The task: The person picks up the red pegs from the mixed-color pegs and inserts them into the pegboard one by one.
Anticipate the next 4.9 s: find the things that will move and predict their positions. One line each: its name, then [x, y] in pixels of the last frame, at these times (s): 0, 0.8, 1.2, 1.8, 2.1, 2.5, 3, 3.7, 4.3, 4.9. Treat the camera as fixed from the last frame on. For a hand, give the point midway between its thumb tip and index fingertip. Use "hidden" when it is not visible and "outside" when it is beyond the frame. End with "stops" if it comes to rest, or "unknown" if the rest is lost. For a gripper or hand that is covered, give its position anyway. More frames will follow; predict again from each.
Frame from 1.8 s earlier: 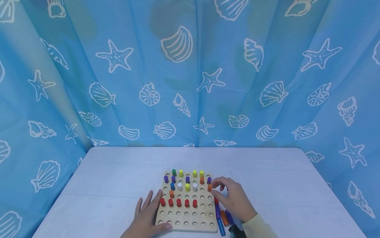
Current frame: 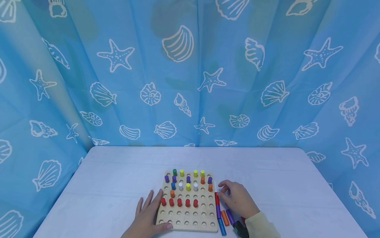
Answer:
red wooden peg: [217, 198] [217, 198] [217, 197] [217, 197] [217, 196] [217, 197] [218, 195] [219, 192] [219, 191] [217, 190]

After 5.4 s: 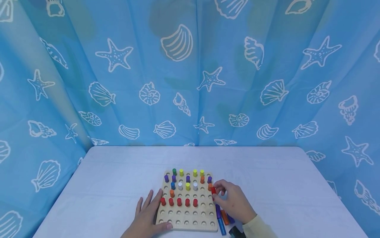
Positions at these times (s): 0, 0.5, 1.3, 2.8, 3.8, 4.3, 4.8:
red wooden peg: [214, 191] [211, 193] [206, 197] [204, 201] stops
right hand: [215, 188] [212, 189] [207, 195] [205, 199] [205, 200] [206, 200] [210, 194]

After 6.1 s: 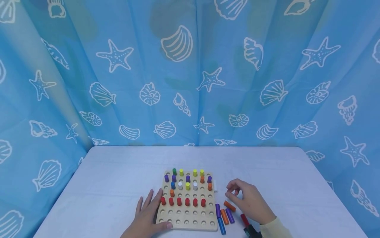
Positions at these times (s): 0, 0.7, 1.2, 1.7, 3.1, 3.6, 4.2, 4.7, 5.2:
red wooden peg: [245, 221] [245, 221] [245, 221] [245, 221] [245, 221] [244, 217] [243, 213] [240, 210] [237, 208]
right hand: [227, 189] [238, 199] [241, 204] [241, 207] [241, 214] [241, 212] [240, 209] [237, 205] [235, 203]

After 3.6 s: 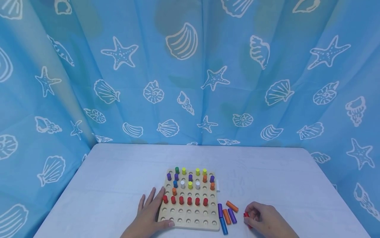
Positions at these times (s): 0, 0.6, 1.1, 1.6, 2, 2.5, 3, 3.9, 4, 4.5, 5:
red wooden peg: [247, 218] [246, 214] [243, 210] [240, 208] [238, 207] [235, 204] [232, 203] [228, 202] [227, 202] [223, 203] [221, 203]
right hand: [244, 213] [243, 210] [240, 206] [238, 204] [236, 203] [233, 201] [231, 199] [227, 199] [226, 199] [223, 198] [221, 199]

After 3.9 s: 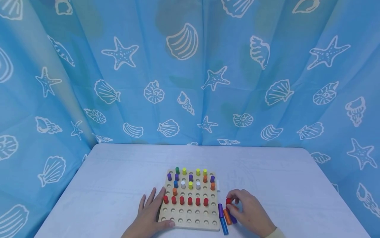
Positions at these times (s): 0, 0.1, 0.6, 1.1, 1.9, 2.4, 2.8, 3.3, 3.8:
red wooden peg: [229, 202] [227, 202] [224, 203] [221, 203] [218, 203] stops
right hand: [228, 199] [227, 199] [224, 199] [222, 199] [219, 200] [218, 200] stops

